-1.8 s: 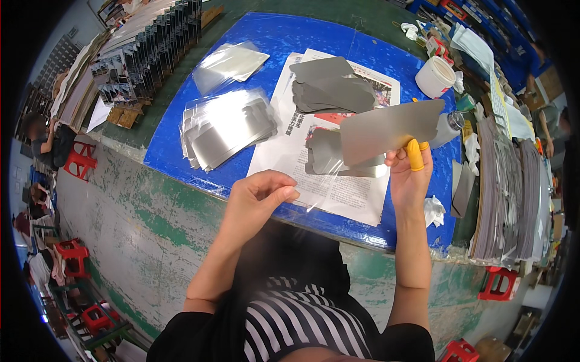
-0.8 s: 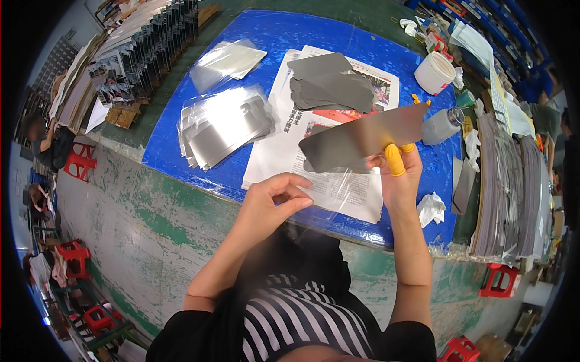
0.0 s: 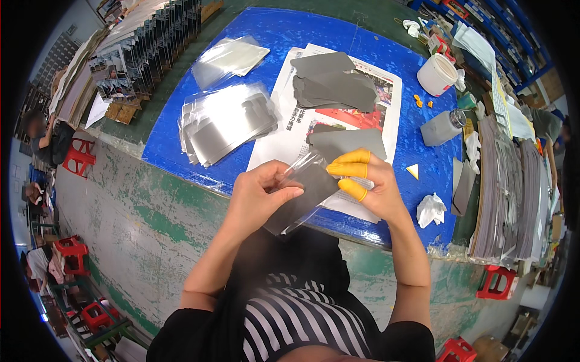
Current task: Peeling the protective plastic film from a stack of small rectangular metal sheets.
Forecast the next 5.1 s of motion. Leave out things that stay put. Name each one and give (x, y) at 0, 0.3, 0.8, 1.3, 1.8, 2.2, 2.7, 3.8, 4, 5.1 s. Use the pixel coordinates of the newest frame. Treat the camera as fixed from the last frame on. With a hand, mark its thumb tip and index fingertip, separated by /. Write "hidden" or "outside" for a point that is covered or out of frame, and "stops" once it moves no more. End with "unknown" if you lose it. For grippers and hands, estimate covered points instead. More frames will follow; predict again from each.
thin metal sheet: (301, 195) (285, 178) (259, 143) (246, 128) (243, 127) (245, 134) (278, 157) (325, 143) (320, 144) (227, 117)
clear plastic sleeve: (301, 192) (285, 175) (259, 140) (246, 125) (243, 123) (245, 131) (278, 155) (327, 144) (324, 144) (227, 117)
thin metal sheet: (348, 144) (348, 144) (338, 151) (369, 150) (367, 144) (364, 147) (361, 149) (357, 185) (361, 189) (364, 139)
left hand: (296, 191)/(288, 177) (278, 179)/(272, 162) (246, 137)/(248, 130) (231, 107)/(230, 101) (231, 107)/(229, 104) (235, 118)/(233, 115) (277, 130)/(272, 128) (278, 135)/(276, 137) (283, 133)/(284, 130) (197, 128)/(185, 111)
right hand: (342, 183)/(335, 168) (355, 166)/(351, 149) (349, 174)/(348, 156) (394, 142)/(396, 136) (392, 136)/(384, 130) (387, 140)/(381, 132) (378, 145)/(378, 125) (372, 150)/(372, 140) (368, 154)/(368, 147) (382, 139)/(406, 111)

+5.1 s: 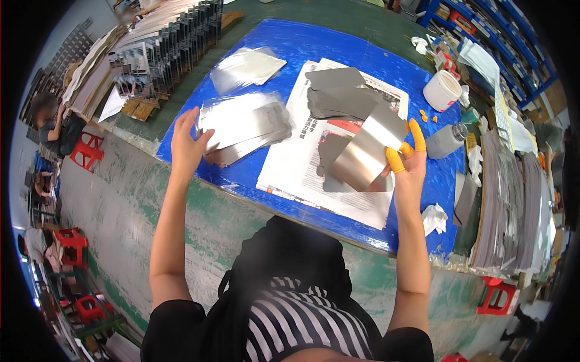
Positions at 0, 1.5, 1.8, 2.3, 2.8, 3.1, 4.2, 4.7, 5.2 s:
thin metal sheet: (372, 147) (371, 140) (381, 148) (380, 143) (368, 149) (345, 168) (381, 134) (374, 143) (367, 147)
clear plastic sleeve: hidden hidden (241, 140) (291, 174) (287, 180) (298, 182) (325, 188) (331, 193) (325, 195)
left hand: (212, 130)/(201, 113) (234, 47)/(233, 47) (223, 114)/(238, 117) (278, 158)/(289, 156) (277, 167)/(287, 162) (292, 176)/(298, 165) (301, 192)/(301, 172) (313, 202)/(312, 183) (307, 202)/(306, 184)
right hand: (388, 149)/(411, 123) (369, 147)/(376, 126) (374, 154)/(393, 118) (389, 150)/(401, 128) (382, 156)/(409, 115) (355, 175)/(355, 149) (405, 138)/(418, 118) (400, 146)/(415, 123) (395, 143)/(402, 121)

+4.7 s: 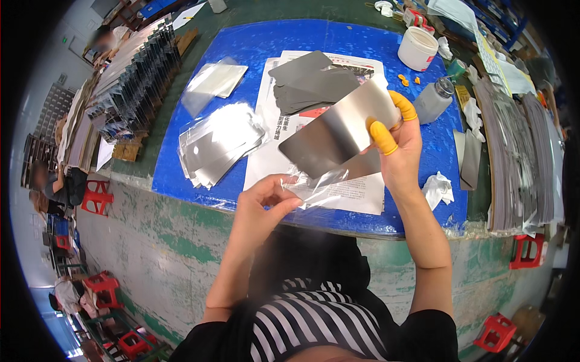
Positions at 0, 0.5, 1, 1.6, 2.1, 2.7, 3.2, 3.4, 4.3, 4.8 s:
thin metal sheet: (340, 129) (334, 135) (321, 154) (288, 198) (248, 179) (222, 143) stops
clear plastic sleeve: (313, 190) (305, 194) (291, 209) (286, 198) (248, 176) (222, 143) stops
thin metal sheet: (361, 165) (361, 165) (361, 165) (361, 165) (361, 165) (328, 165) (334, 137) (336, 136) (347, 124) (353, 111)
clear plastic sleeve: hidden hidden hidden hidden hidden hidden (215, 81) (218, 81) (271, 172) (311, 181)
left hand: (299, 202)/(294, 183) (293, 203)/(289, 185) (294, 201)/(287, 186) (286, 189)/(281, 180) (247, 166)/(244, 156) (232, 141)/(223, 112) (219, 86)/(213, 77) (222, 81)/(218, 82) (264, 165)/(254, 147) (296, 192)/(289, 170)
right hand: (373, 123)/(387, 93) (369, 121)/(373, 95) (354, 131)/(351, 107) (330, 170)/(318, 161) (344, 160)/(337, 129) (343, 174)/(340, 161) (356, 128)/(356, 113) (353, 130)/(353, 115) (376, 120)/(376, 103) (397, 117)/(386, 107)

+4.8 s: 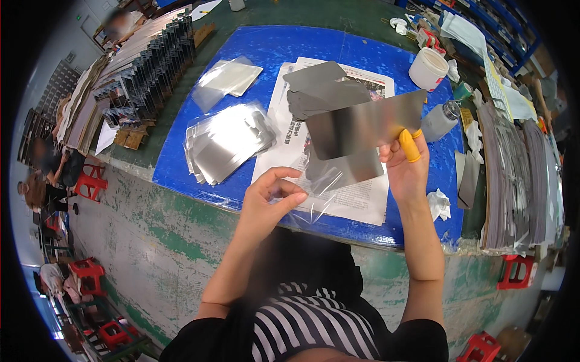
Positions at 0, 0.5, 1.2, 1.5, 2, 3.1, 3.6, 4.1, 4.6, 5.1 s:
thin metal sheet: (366, 125) (345, 144) (318, 175) (302, 192) (296, 207) (229, 142) stops
clear plastic sleeve: (317, 188) (301, 207) (302, 202) (298, 199) (296, 205) (229, 142) stops
thin metal sheet: (349, 169) (349, 169) (349, 169) (349, 169) (349, 169) (360, 153) (337, 161) (341, 150) (361, 125) (351, 140)
clear plastic sleeve: hidden hidden hidden hidden hidden (226, 77) (227, 78) (248, 126) (279, 173) (313, 192)
left hand: (303, 197)/(297, 175) (302, 200)/(295, 186) (303, 198)/(294, 184) (300, 192)/(292, 180) (301, 202)/(299, 189) (237, 109)/(235, 92) (227, 78)/(225, 77) (244, 127)/(239, 118) (276, 184)/(266, 163) (305, 202)/(301, 180)
right hand: (406, 134)/(397, 124) (382, 137)/(382, 117) (349, 162)/(353, 138) (342, 175)/(337, 163) (339, 184)/(334, 176) (373, 142)/(374, 139) (357, 145)/(353, 138) (363, 144)/(363, 138) (394, 133)/(392, 120) (387, 140)/(384, 126)

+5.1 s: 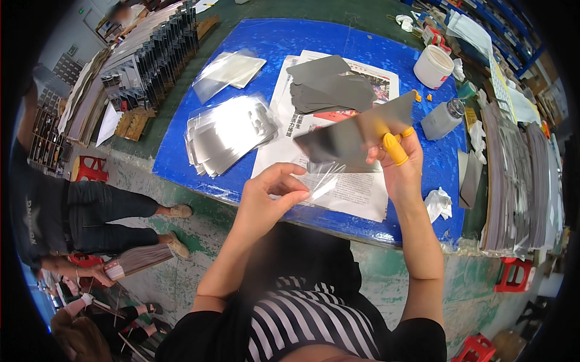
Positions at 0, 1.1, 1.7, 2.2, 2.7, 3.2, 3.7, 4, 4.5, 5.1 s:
thin metal sheet: (355, 134) (314, 179) (309, 192) (314, 186) (316, 168) (312, 161) (308, 164) (303, 168) (235, 131) (235, 131)
clear plastic sleeve: (315, 186) (307, 187) (308, 190) (314, 185) (317, 168) (314, 160) (308, 164) (303, 168) (235, 131) (235, 131)
left hand: (307, 195)/(303, 173) (305, 189)/(300, 172) (310, 193)/(306, 175) (304, 164)/(306, 170) (305, 166)/(307, 162) (286, 159)/(287, 143) (279, 162)/(281, 145) (264, 158)/(272, 148) (214, 132)/(199, 110) (234, 109)/(228, 94)
right hand: (392, 135)/(389, 121) (352, 161)/(346, 142) (346, 181)/(340, 171) (348, 168)/(344, 156) (358, 157)/(353, 145) (363, 153)/(360, 148) (367, 146)/(364, 126) (358, 154)/(356, 138) (351, 166)/(350, 136) (371, 146)/(373, 136)

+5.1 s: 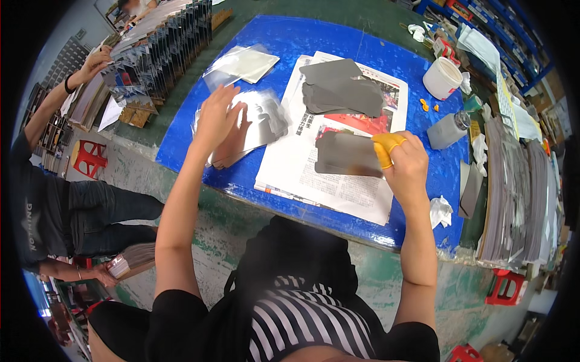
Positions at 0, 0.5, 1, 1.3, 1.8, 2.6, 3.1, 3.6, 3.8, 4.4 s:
thin metal sheet: (352, 154) (364, 148) (365, 146) (371, 139) (385, 125) (346, 160) (319, 187) (295, 187) (252, 148) (246, 124)
clear plastic sleeve: (239, 66) (245, 63) (235, 64) (295, 180) (319, 194) (309, 203) (314, 188) (296, 185) (253, 146) (246, 124)
thin metal sheet: hidden hidden hidden hidden hidden hidden (340, 152) (340, 152) (340, 152) (350, 166)
left hand: (243, 104)/(238, 88) (242, 71)/(241, 70) (231, 70)/(229, 67) (278, 172)/(274, 168) (300, 194)/(301, 177) (306, 194)/(300, 180) (306, 188)/(300, 178) (288, 175)/(283, 164) (249, 134)/(248, 122) (256, 140)/(252, 110)
right hand: (378, 150)/(381, 140) (381, 140)/(375, 136) (374, 144)/(374, 129) (380, 143)/(380, 125) (407, 139)/(400, 129) (365, 160)/(365, 138) (354, 166)/(351, 147) (358, 163)/(354, 143) (354, 165)/(356, 138) (370, 155)/(373, 145)

